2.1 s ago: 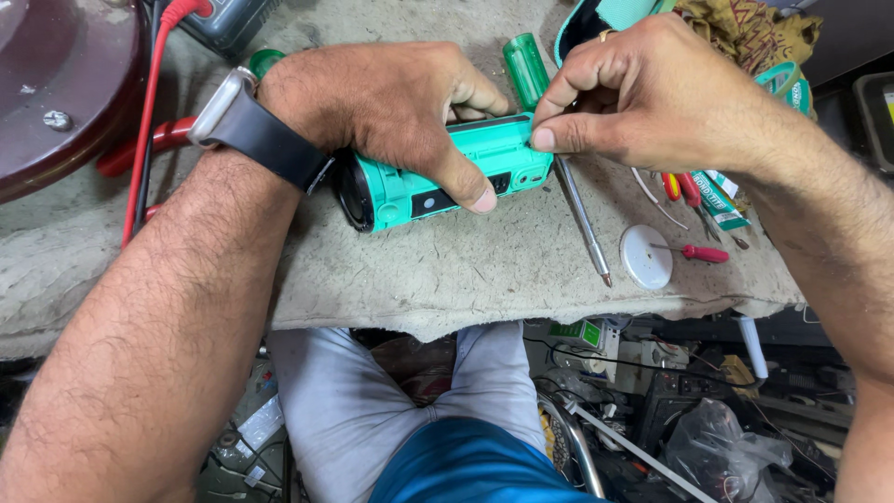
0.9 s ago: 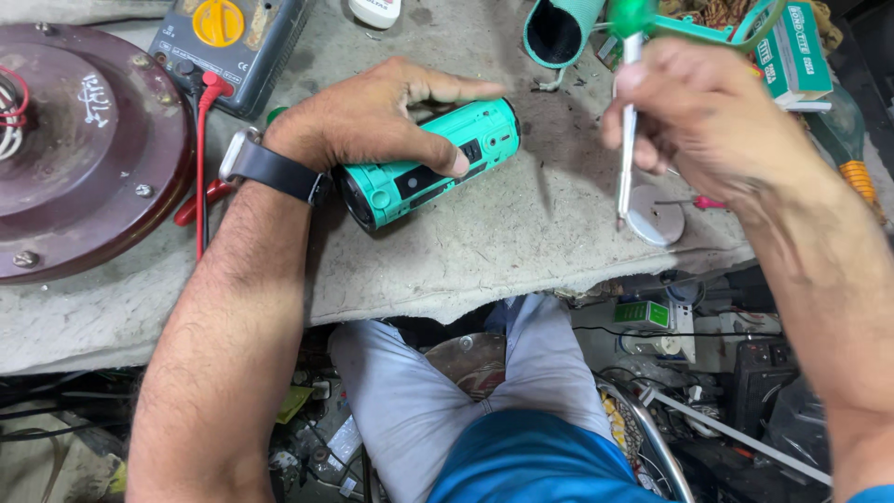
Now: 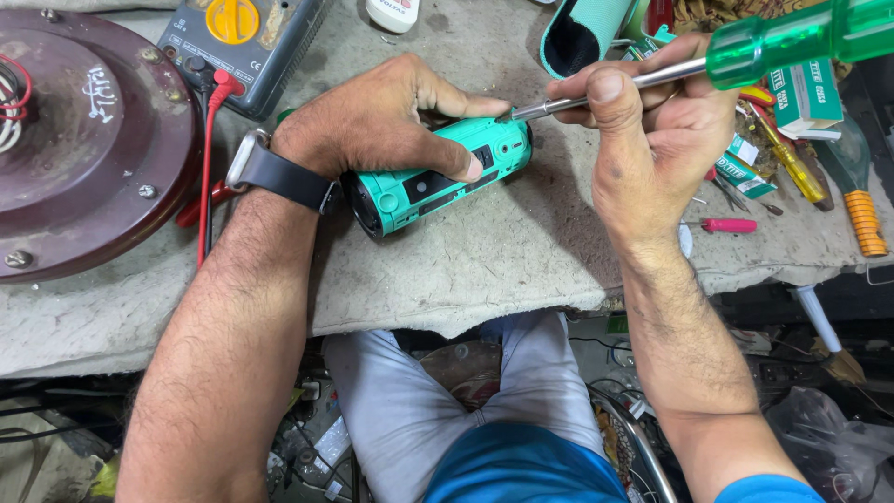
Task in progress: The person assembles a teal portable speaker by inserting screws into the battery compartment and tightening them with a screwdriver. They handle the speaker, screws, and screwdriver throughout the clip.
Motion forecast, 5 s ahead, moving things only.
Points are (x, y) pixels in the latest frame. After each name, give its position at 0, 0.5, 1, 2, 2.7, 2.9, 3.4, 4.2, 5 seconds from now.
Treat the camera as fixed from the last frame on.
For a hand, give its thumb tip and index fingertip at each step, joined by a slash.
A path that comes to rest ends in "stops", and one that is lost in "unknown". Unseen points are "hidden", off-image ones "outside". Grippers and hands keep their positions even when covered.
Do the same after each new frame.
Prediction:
teal portable speaker: (439, 172) (439, 174) (438, 169) (438, 165) (441, 168) (448, 174) (439, 152) (457, 163) (475, 178)
large green-handled screwdriver: (712, 61) (706, 60) (684, 23) (669, 5) (677, 45) (705, 157) (684, 216) (684, 284) (629, 297)
left hand: (473, 182)/(497, 118) (472, 181)/(496, 116) (468, 173)/(494, 113) (474, 158)/(494, 101) (481, 168)/(490, 76) (479, 188)/(505, 117) (470, 163)/(481, 22) (508, 191)/(473, 117) (539, 206)/(502, 133)
right hand: (611, 76)/(645, 76) (596, 75)/(636, 73) (559, 53)/(583, 43) (538, 36)/(555, 39) (562, 80)/(576, 48) (587, 142)/(600, 127) (653, 201)/(624, 143) (702, 361)/(691, 287) (645, 343)/(673, 314)

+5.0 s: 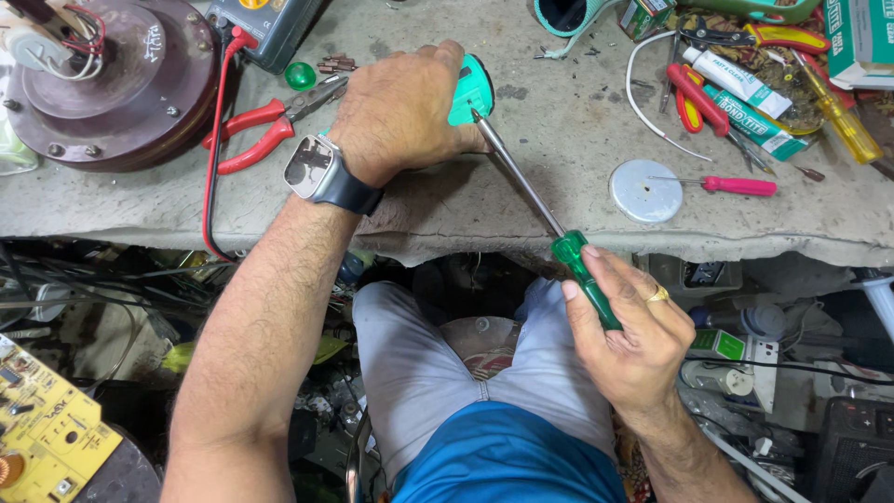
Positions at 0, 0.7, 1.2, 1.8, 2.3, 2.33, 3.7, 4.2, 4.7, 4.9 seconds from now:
teal portable speaker: (419, 115) (413, 120) (405, 119) (405, 124) (403, 125) (404, 124) (401, 125) stops
large green-handled screwdriver: (559, 235) (559, 228) (558, 225) (556, 239) (547, 246) (546, 246) (559, 236) (555, 242) (548, 235) (543, 243)
left hand: (483, 145)/(446, 72) (487, 139)/(445, 69) (494, 164)/(443, 74) (486, 168)/(440, 81) (479, 166)/(436, 81) stops
right hand: (571, 282)/(591, 248) (570, 277)/(583, 246) (595, 261)/(571, 250) (579, 280)/(589, 243) (559, 293)/(563, 262) (562, 291)/(568, 260) (579, 277)/(588, 250) (591, 250)/(561, 268) (563, 269)/(581, 243) (575, 266)/(558, 277)

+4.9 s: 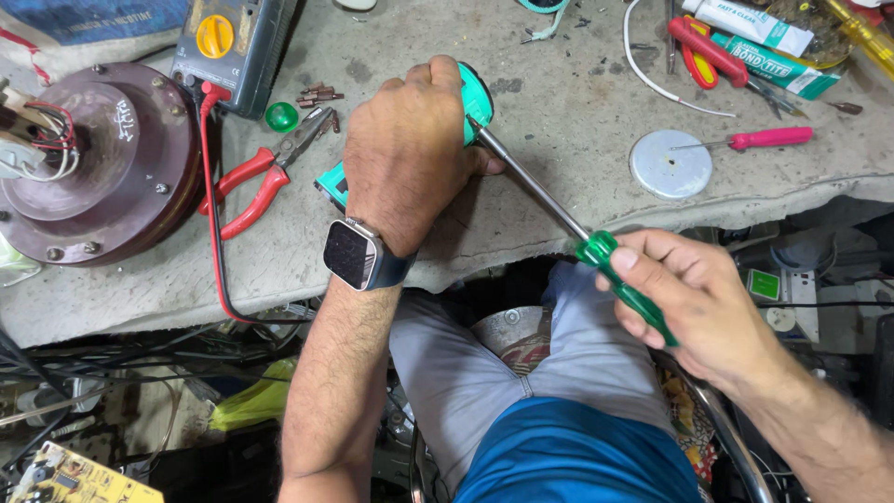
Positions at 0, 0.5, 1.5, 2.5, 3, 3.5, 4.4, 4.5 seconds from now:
large green-handled screwdriver: (583, 238) (589, 241) (600, 242) (583, 246) (584, 246) (579, 249) (629, 228) (688, 191)
left hand: (495, 167)/(443, 94) (497, 169)/(441, 97) (494, 176)/(443, 54) (485, 169)/(436, 60) (521, 164)/(431, 98) (481, 154)/(436, 93) (498, 165)/(422, 95) (500, 164)/(424, 95)
right hand: (624, 256)/(605, 269) (616, 305)/(619, 246) (622, 295)/(641, 246) (640, 286)/(599, 252) (612, 302)/(603, 267) (607, 295)/(589, 264) (668, 278)/(661, 230) (734, 248)/(747, 190)

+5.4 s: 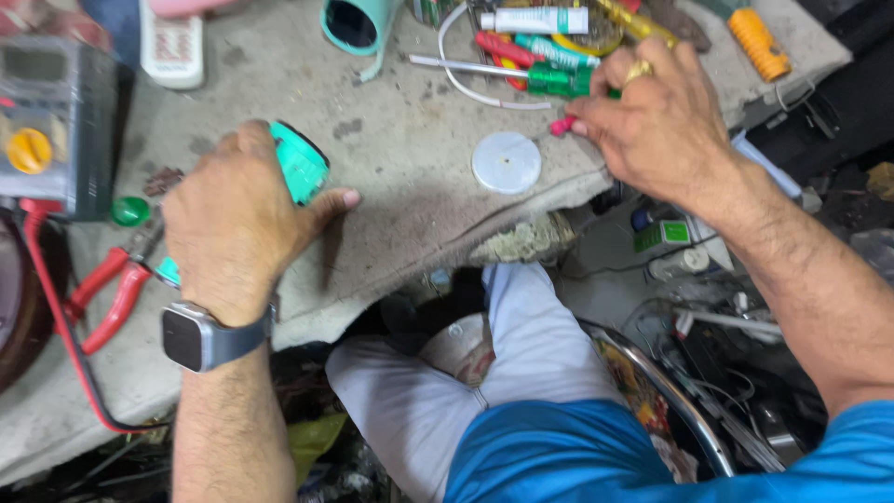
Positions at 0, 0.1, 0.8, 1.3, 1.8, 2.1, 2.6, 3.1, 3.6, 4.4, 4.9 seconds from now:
teal portable speaker: (249, 207) (251, 205) (268, 208) (267, 168) (270, 174) stops
small pink-handled screwdriver: (564, 126) (563, 127) (570, 127) (571, 134) (596, 106) (665, 91) (477, 294) (430, 320) (446, 318) (437, 329) (435, 326)
red-handled metal file: (524, 57) (524, 57) (524, 57) (524, 57) (524, 57) (524, 57) (524, 57) (524, 57) (524, 57) (524, 57) (494, 14)
left hand: (356, 204)/(256, 156) (356, 202)/(259, 148) (326, 236)/(246, 186) (322, 188)/(257, 126) (341, 194)/(246, 102) (358, 182)/(279, 115) (480, 307)/(483, 270) (441, 330)/(453, 313) (458, 332)/(460, 308) (443, 343)/(453, 320) (432, 335)/(451, 322)
right hand: (577, 132)/(580, 118) (579, 131)/(583, 113) (592, 136)/(583, 120) (595, 148)/(591, 140) (600, 125)/(602, 98) (663, 115)/(656, 102) (498, 316)/(479, 308) (643, 162)/(628, 149) (725, 69)/(728, 66) outside (489, 30)/outside

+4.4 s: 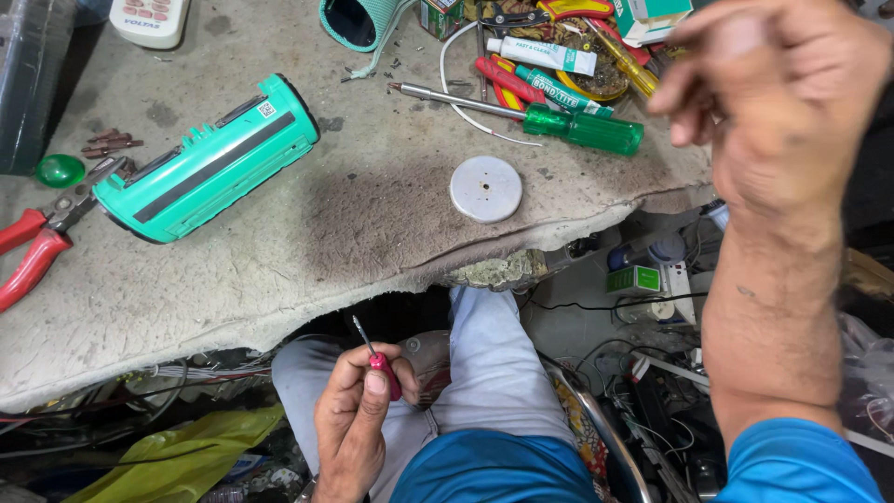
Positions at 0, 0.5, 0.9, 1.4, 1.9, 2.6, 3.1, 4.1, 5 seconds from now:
small pink-handled screwdriver: (377, 359) (378, 354) (372, 329) (360, 296) (359, 293) (356, 293) (357, 292) (354, 299) (351, 297)
red-handled metal file: (529, 94) (491, 43) (716, 102) (463, 291) (421, 263) (415, 256) stops
left hand: (379, 377)/(397, 352) (372, 364)/(396, 351) (366, 342)/(390, 345) (349, 306)/(390, 307) (343, 302)/(388, 309) (346, 303)/(382, 312) (359, 300)/(369, 308) (360, 297)/(363, 301) (354, 299)/(368, 299)
right hand: (707, 53)/(665, 70) (484, 58)/(515, 29) (666, 157)/(678, 148) (467, 308)/(459, 280) (440, 282)/(395, 272) (427, 275)/(382, 265) (434, 275)/(386, 261) (431, 268)/(396, 255) (431, 264)/(397, 251)

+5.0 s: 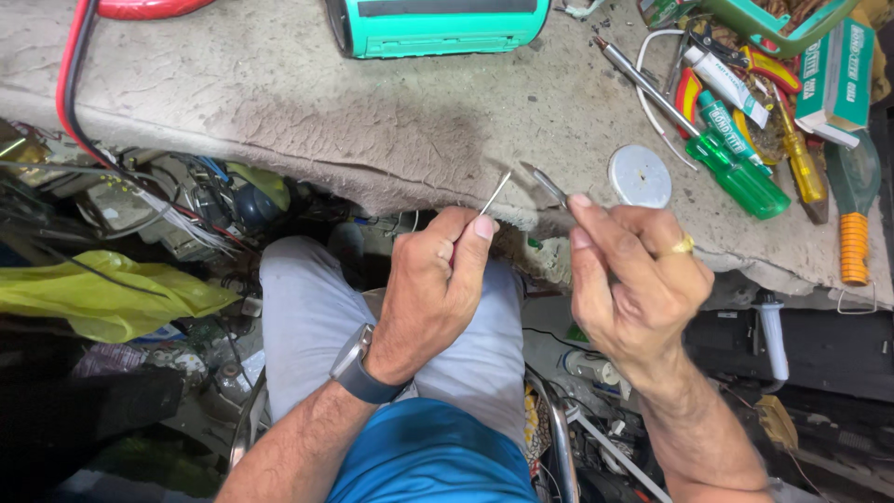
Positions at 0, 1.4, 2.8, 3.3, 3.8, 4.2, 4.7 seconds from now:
red-handled metal file: (573, 210) (554, 212) (541, 231) (555, 210) (550, 219) stops
right hand: (573, 226)/(571, 196) (559, 233)/(557, 202) (550, 252)/(541, 222) (558, 235)/(553, 201) (560, 243)/(552, 212) stops

